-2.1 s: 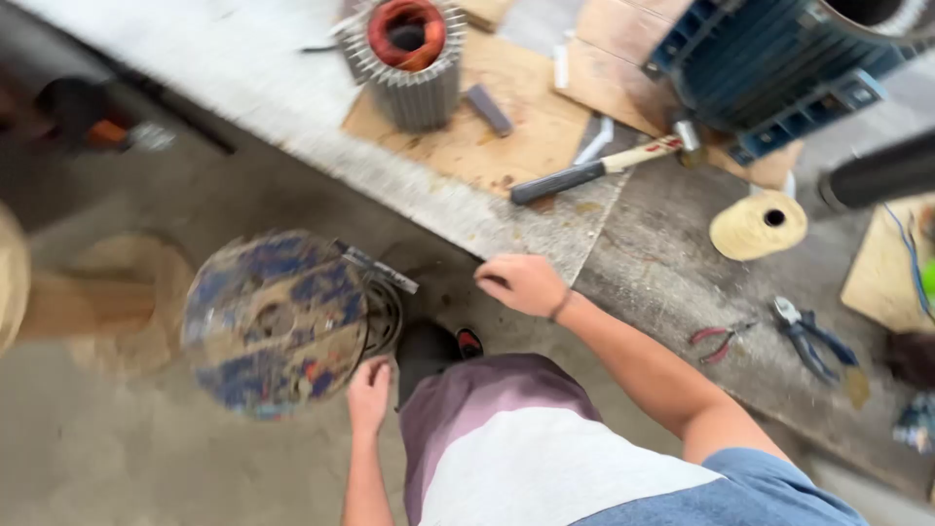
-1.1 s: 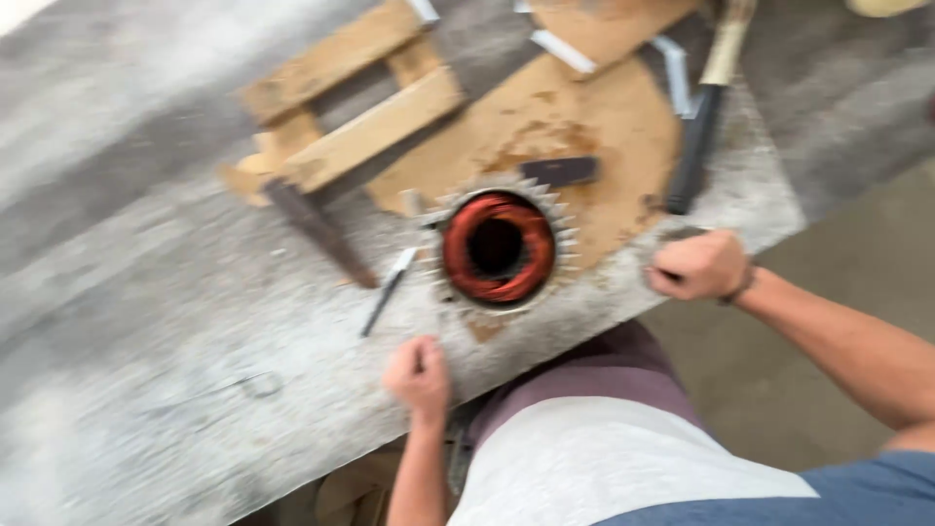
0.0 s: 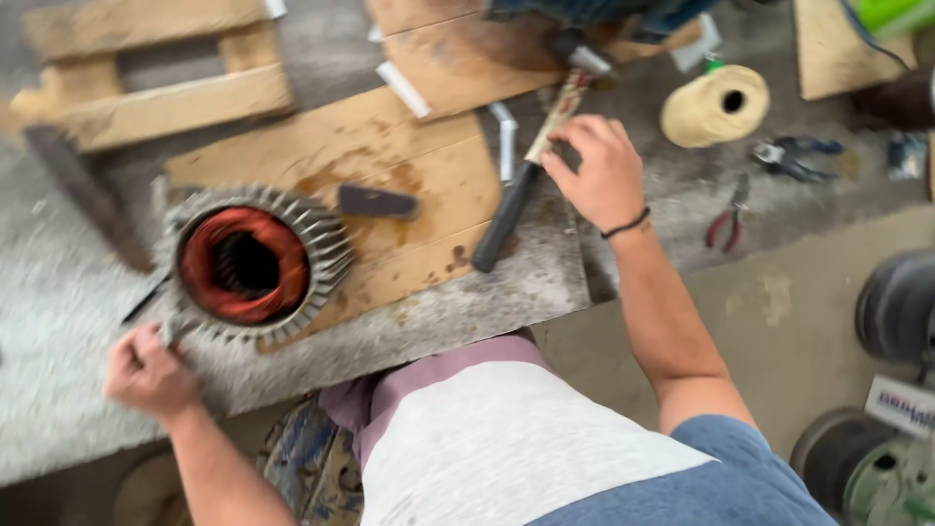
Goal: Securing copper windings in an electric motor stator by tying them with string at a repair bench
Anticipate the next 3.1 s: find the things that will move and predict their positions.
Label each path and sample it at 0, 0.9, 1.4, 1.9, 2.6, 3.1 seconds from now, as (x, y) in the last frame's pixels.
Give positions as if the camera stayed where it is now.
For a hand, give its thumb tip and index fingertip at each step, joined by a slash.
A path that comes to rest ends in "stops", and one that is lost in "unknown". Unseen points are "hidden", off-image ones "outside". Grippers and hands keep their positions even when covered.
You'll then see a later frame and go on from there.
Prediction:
left hand: (141, 335)/(154, 326) (434, 297)/(425, 302) (486, 304)/(484, 298) (413, 347)/(412, 341) (168, 387)/(181, 390) (133, 379)/(152, 382)
right hand: (547, 155)/(555, 139) (592, 217)/(600, 232) (493, 309)/(488, 294) (462, 323)/(465, 316) (391, 226)/(390, 216) (374, 344)/(378, 343)

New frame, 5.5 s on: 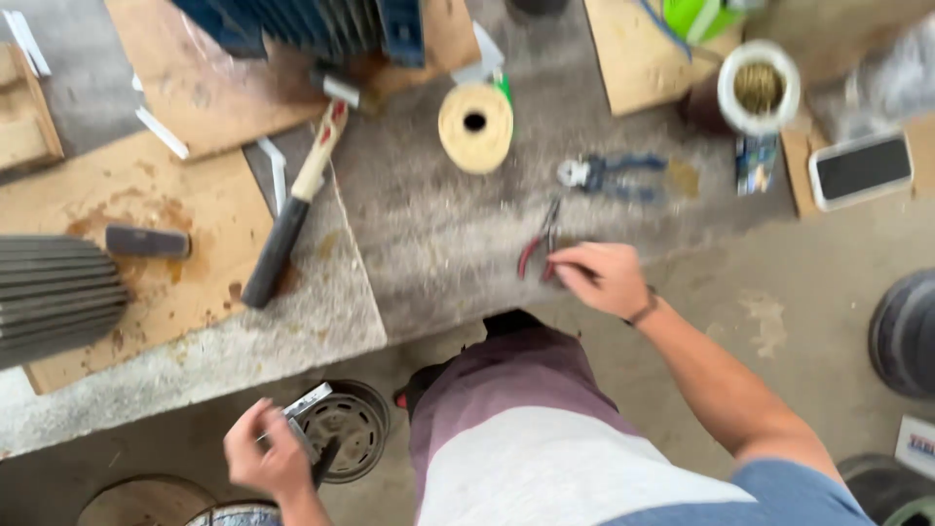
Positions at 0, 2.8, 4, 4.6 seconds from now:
left hand: (263, 417)/(262, 411) outside outside outside
right hand: (560, 271)/(553, 269) (349, 507)/(327, 505) outside outside

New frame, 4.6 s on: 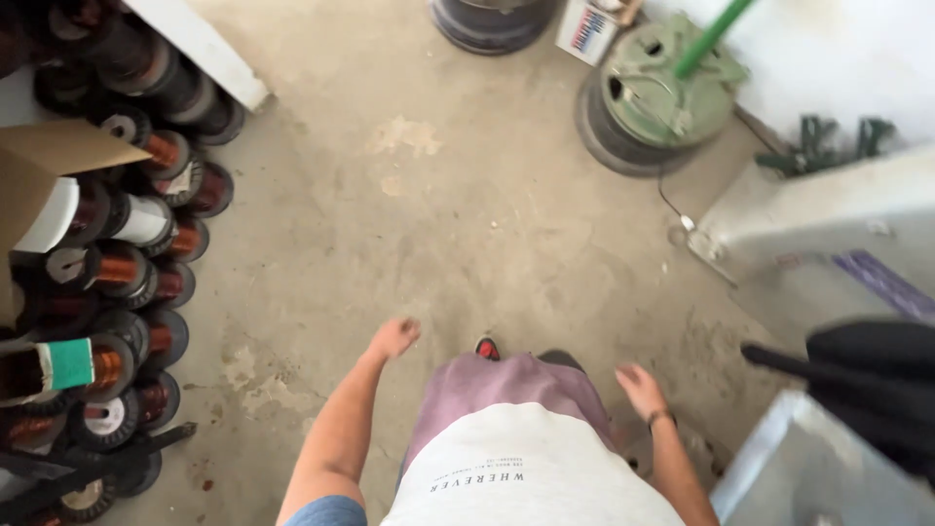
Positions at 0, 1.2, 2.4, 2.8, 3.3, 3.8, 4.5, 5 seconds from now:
left hand: (422, 328)/(418, 326) (275, 46)/(278, 59) outside outside outside outside outside outside
right hand: (611, 367)/(623, 361) outside outside outside outside outside outside outside

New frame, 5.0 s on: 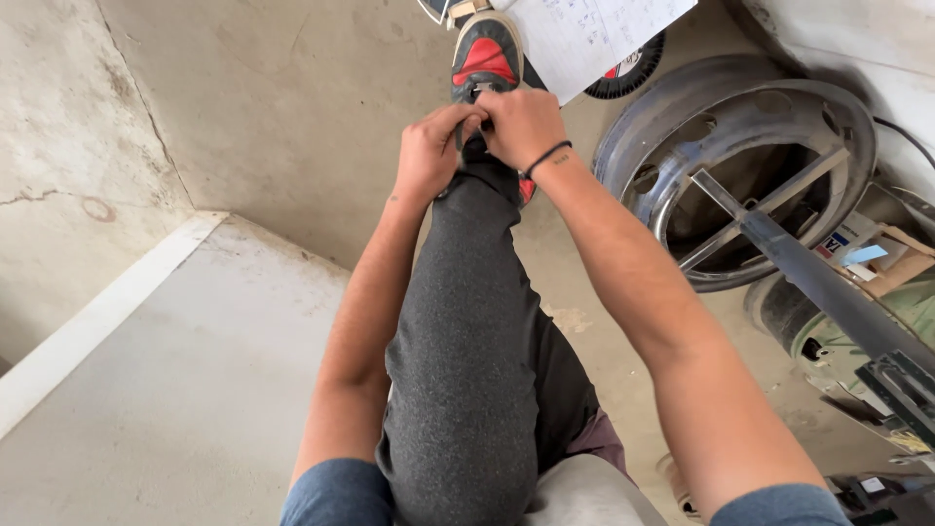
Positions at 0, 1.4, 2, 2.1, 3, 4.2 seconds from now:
left hand: (472, 119)/(480, 115) (480, 120)/(479, 127) (472, 140)/(464, 141) (471, 146)/(468, 144) (487, 152)/(490, 152) (462, 435)/(470, 428)
right hand: (491, 115)/(488, 123) (483, 137)/(493, 156) (490, 136)/(479, 124) (486, 142)/(483, 136) (489, 140)/(506, 138) (551, 321)/(554, 310)

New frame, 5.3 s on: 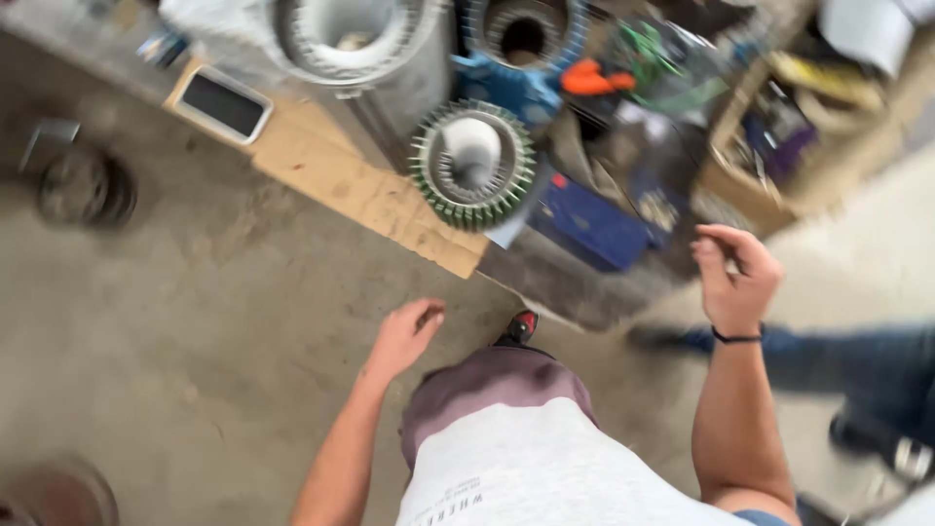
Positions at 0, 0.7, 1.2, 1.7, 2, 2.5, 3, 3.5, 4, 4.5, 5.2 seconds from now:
dirty gray-brown rag: (587, 158) (587, 158) (815, 100) (613, 181) (613, 180) (619, 163) (608, 158) hidden hidden hidden hidden
curled white insulation sheet: (868, 29) hidden hidden hidden (848, 54) outside hidden hidden hidden hidden hidden
left hand: (438, 316)/(444, 310) (467, 200)/(474, 208) (500, 175)/(510, 184) (595, 223)/(580, 203) (619, 192)/(609, 167) (621, 195)/(613, 133) (575, 260)/(587, 258) (223, 262)/(234, 258) (61, 168)/(71, 159) outside outside
right hand: (708, 238)/(704, 232) (594, 165)/(613, 154) (761, 59)/(760, 58) (719, 168)/(699, 156) (844, 68)/(880, 40) outside (825, 253)/(797, 229) (192, 265)/(198, 250) (94, 154)/(99, 140) outside outside

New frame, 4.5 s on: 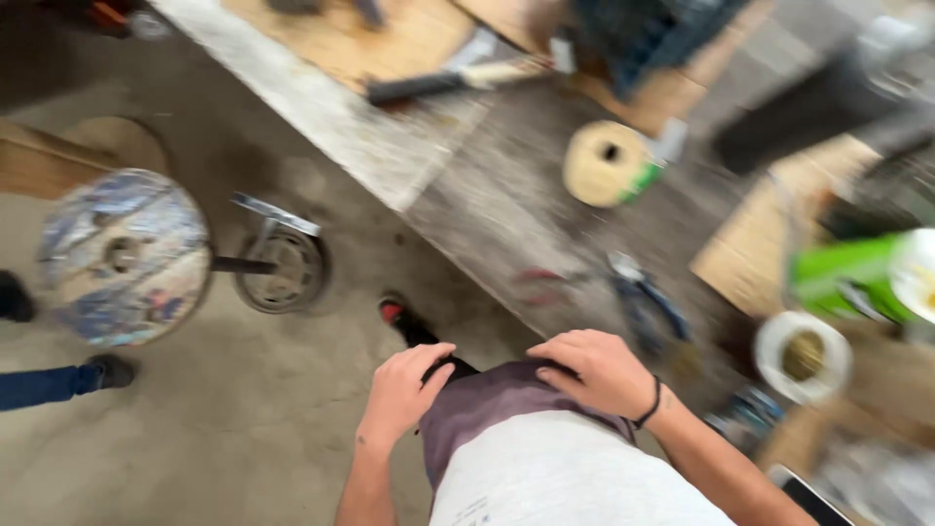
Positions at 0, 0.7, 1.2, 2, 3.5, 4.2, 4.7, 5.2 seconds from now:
left hand: (448, 366)/(450, 351) (254, 111)/(266, 106) outside outside (387, 49)/(386, 59) (398, 58)/(397, 77) unknown
right hand: (538, 371)/(529, 356) (331, 128)/(331, 119) (240, 56)/(240, 56) outside (452, 206)/(465, 207) (631, 8)/outside outside (500, 218)/(519, 207)

